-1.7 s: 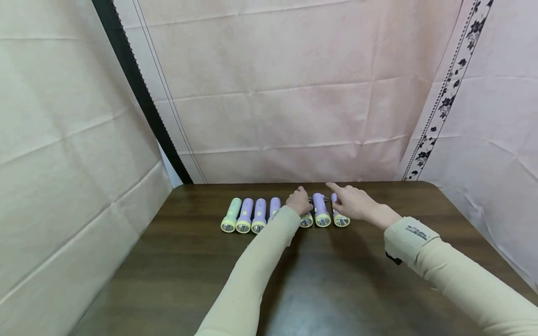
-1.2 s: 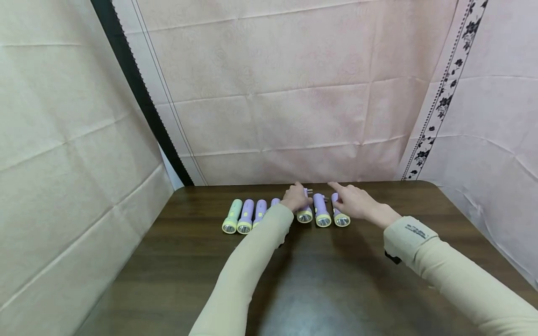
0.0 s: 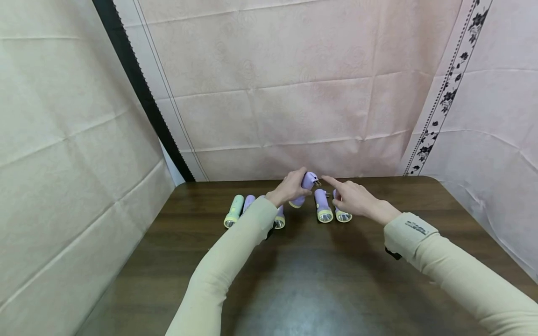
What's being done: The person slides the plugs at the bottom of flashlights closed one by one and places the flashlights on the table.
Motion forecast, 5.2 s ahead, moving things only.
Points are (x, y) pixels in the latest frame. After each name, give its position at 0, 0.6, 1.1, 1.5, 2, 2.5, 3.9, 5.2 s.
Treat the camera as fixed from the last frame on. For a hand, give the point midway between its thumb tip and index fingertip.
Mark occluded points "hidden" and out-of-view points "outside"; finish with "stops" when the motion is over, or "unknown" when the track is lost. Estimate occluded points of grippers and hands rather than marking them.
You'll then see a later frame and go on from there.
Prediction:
purple flashlight with yellow rim: (303, 189) (303, 190) (303, 193) (303, 193) (297, 197) (293, 210) stops
purple flashlight with yellow rim: (323, 206) (323, 206) (323, 206) (323, 206) (323, 206) (323, 206) (324, 208) (320, 185)
left hand: (308, 186) (309, 186) (309, 188) (311, 188) (306, 178) (299, 194) (320, 193) (321, 181)
right hand: (327, 188) (322, 189) (318, 189) (319, 187) (320, 185) (320, 188) (336, 189) (341, 182)

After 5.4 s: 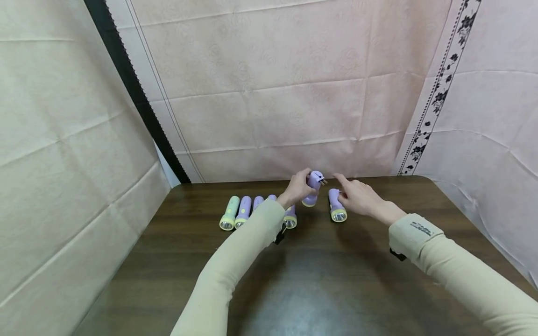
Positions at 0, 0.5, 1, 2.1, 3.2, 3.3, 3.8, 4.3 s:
purple flashlight with yellow rim: (313, 189) (312, 189) (312, 189) (305, 189) (300, 214) (300, 215) (302, 216) (303, 209)
left hand: (314, 186) (314, 187) (317, 186) (313, 182) (306, 197) (305, 197) (306, 200) (331, 194)
right hand: (335, 185) (326, 187) (324, 187) (324, 180) (324, 187) (324, 187) (330, 187) (340, 186)

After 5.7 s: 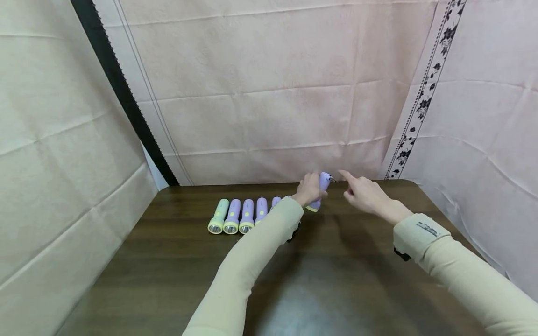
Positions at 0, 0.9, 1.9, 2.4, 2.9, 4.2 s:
purple flashlight with yellow rim: (319, 191) (316, 192) (318, 195) (312, 195) (309, 213) (310, 216)
left hand: (320, 186) (317, 189) (322, 190) (317, 185) (314, 196) (311, 202)
right hand: (341, 182) (330, 191) (328, 189) (331, 184) (329, 189) (333, 192)

